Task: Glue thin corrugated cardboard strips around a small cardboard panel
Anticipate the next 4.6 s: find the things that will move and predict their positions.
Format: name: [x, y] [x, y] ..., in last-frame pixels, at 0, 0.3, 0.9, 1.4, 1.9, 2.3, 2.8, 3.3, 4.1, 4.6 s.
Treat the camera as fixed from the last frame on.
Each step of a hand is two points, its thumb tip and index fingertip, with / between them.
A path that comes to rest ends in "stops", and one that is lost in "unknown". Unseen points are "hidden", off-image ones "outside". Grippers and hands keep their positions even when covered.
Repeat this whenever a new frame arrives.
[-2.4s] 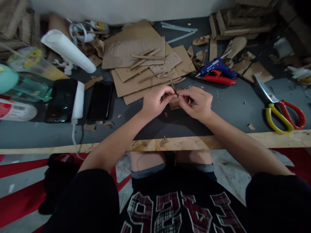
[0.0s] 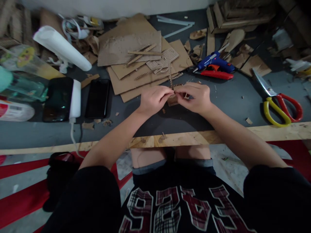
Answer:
thin corrugated cardboard strip: [171, 78] [171, 78] [171, 79] [171, 79] [171, 78] [174, 80] [174, 81] [176, 81] [170, 86] [154, 80]
left hand: [172, 94]/[172, 93] [172, 94]/[172, 93] [172, 95]/[173, 93] [171, 94]/[172, 93] [171, 94]/[172, 93] [172, 95]/[173, 95] [171, 95]/[172, 93] [171, 96]/[173, 94] [160, 80]/[167, 90] [143, 80]/[155, 74]
right hand: [179, 94]/[174, 95] [178, 94]/[174, 94] [179, 94]/[174, 95] [178, 93]/[173, 95] [179, 93]/[174, 93] [180, 95]/[176, 96] [177, 94]/[175, 95] [179, 95]/[177, 98] [181, 94]/[179, 93] [178, 91]/[174, 83]

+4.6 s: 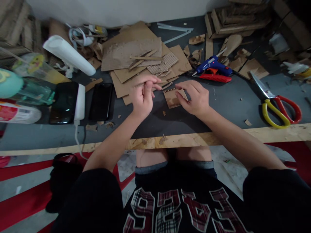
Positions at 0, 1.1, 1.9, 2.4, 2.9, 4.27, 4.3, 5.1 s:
thin corrugated cardboard strip: [155, 83] [167, 81] [163, 80] [163, 78] [164, 79] [159, 74] [159, 74] [156, 75]
left hand: [145, 84]/[156, 78] [173, 93]/[177, 92] [173, 88]/[173, 91] [175, 90]/[174, 95] [176, 91]/[174, 96] [176, 94]/[174, 95] [176, 94]/[174, 95] [174, 91]/[173, 92]
right hand: [178, 94]/[174, 87] [178, 94]/[179, 93] [176, 94]/[173, 95] [176, 97]/[174, 97] [177, 97]/[173, 97] [178, 98]/[174, 98] [178, 98]/[174, 98] [177, 95]/[173, 95]

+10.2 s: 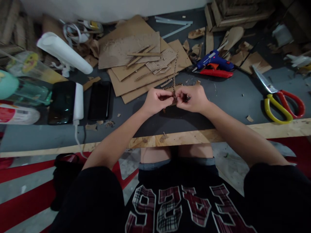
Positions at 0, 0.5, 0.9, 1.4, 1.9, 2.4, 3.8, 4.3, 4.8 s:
thin corrugated cardboard strip: [175, 76] [169, 79] [172, 78] [177, 81] [167, 83] [166, 74] [176, 67] [179, 78] [175, 72]
left hand: [175, 100]/[174, 98] [172, 101]/[174, 102] [180, 108]/[174, 102] [173, 97]/[171, 100] [172, 95]/[173, 94] [177, 97]/[170, 93] [176, 99]/[170, 98] [178, 101]/[171, 95] [174, 96]/[174, 95]
right hand: [179, 101]/[178, 100] [182, 101]/[181, 102] [182, 101]/[181, 102] [177, 101]/[176, 94] [176, 92]/[173, 91] [176, 91]/[173, 92] [175, 95]/[174, 96] stops

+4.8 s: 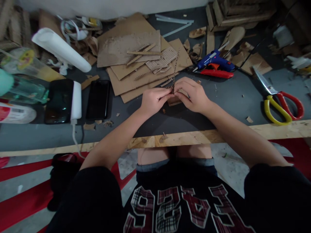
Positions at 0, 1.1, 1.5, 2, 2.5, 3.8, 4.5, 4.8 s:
thin corrugated cardboard strip: [175, 71] [171, 86] [168, 87] [180, 79] [183, 83] [177, 93] [180, 87] [179, 84]
left hand: [174, 96]/[174, 95] [174, 97]/[174, 97] [175, 97]/[169, 93] [174, 97]/[171, 98] [177, 102]/[176, 101] [175, 95]/[175, 99] [167, 85]/[170, 91] [162, 81]/[169, 87]
right hand: [177, 94]/[174, 95] [178, 99]/[175, 93] [177, 92]/[172, 91] [180, 99]/[177, 99] [187, 96]/[186, 102] [178, 91]/[178, 95] [197, 79]/[201, 91] [195, 76]/[199, 88]

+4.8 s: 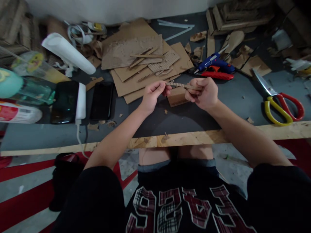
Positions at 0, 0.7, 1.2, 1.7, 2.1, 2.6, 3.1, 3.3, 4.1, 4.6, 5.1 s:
thin corrugated cardboard strip: [181, 85] [177, 91] [177, 88] [175, 92] [176, 94] [177, 94] [175, 91] [176, 92] [179, 100] [182, 100] [182, 98]
left hand: [164, 83]/[171, 89] [175, 93]/[176, 92] [175, 94]/[175, 93] [176, 95]/[173, 98] [176, 98]/[173, 100] [172, 96]/[168, 100] [172, 97]/[171, 96] [171, 97]/[170, 95] [177, 103]/[175, 105] [178, 103]/[173, 108] [175, 101]/[171, 107]
right hand: [196, 78]/[200, 89] [175, 97]/[186, 96] [179, 93]/[177, 95] [178, 96]/[177, 99] [179, 96]/[179, 102] [182, 93]/[181, 103] [179, 95]/[178, 95] [176, 99]/[177, 92] [185, 98]/[180, 104] [189, 97]/[193, 105] [189, 93]/[197, 104]

